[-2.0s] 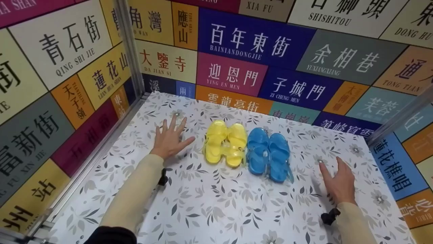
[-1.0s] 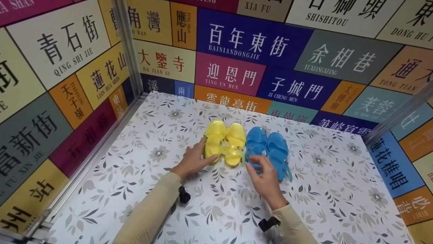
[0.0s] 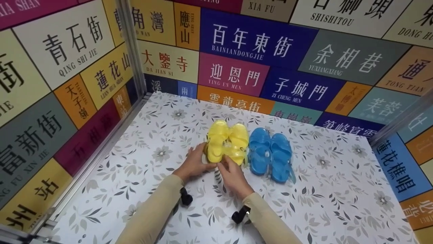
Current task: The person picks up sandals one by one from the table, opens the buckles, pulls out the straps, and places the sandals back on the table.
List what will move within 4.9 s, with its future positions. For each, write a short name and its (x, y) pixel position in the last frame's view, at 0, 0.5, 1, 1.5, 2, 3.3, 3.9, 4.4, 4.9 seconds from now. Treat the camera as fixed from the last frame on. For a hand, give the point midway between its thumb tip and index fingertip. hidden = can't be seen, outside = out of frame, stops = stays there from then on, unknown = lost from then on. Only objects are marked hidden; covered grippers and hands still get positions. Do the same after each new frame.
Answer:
yellow sandal: (216, 141) (216, 142) (216, 143) (215, 148) (214, 153) stops
left hand: (216, 150) (215, 150) (214, 153) (213, 158) (212, 164) (210, 157) stops
right hand: (225, 155) (223, 158) (222, 161) (221, 164) (219, 170) (221, 151) (208, 154) stops

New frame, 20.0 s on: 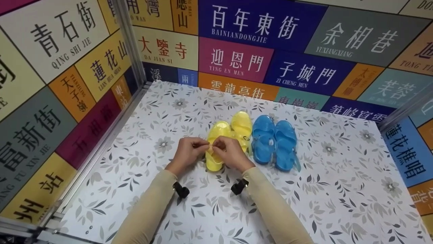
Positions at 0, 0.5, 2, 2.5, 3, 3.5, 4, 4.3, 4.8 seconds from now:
yellow sandal: (216, 146) (216, 146) (217, 145) (216, 144) (216, 137) (217, 132) stops
left hand: (214, 142) (212, 142) (216, 157) (215, 155) (216, 146) (216, 141) (216, 139) (217, 143) (215, 154)
right hand: (217, 144) (216, 144) (222, 162) (221, 159) (221, 152) (222, 146) (222, 147) (223, 149) (231, 158)

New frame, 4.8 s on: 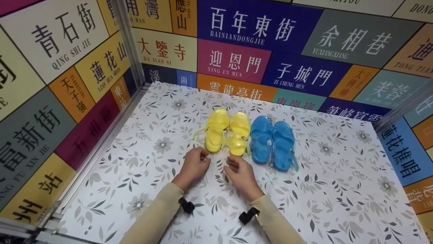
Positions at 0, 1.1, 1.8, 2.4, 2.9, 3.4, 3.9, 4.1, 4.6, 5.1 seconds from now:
left hand: (214, 154) (236, 151) stops
right hand: (230, 158) (244, 151) stops

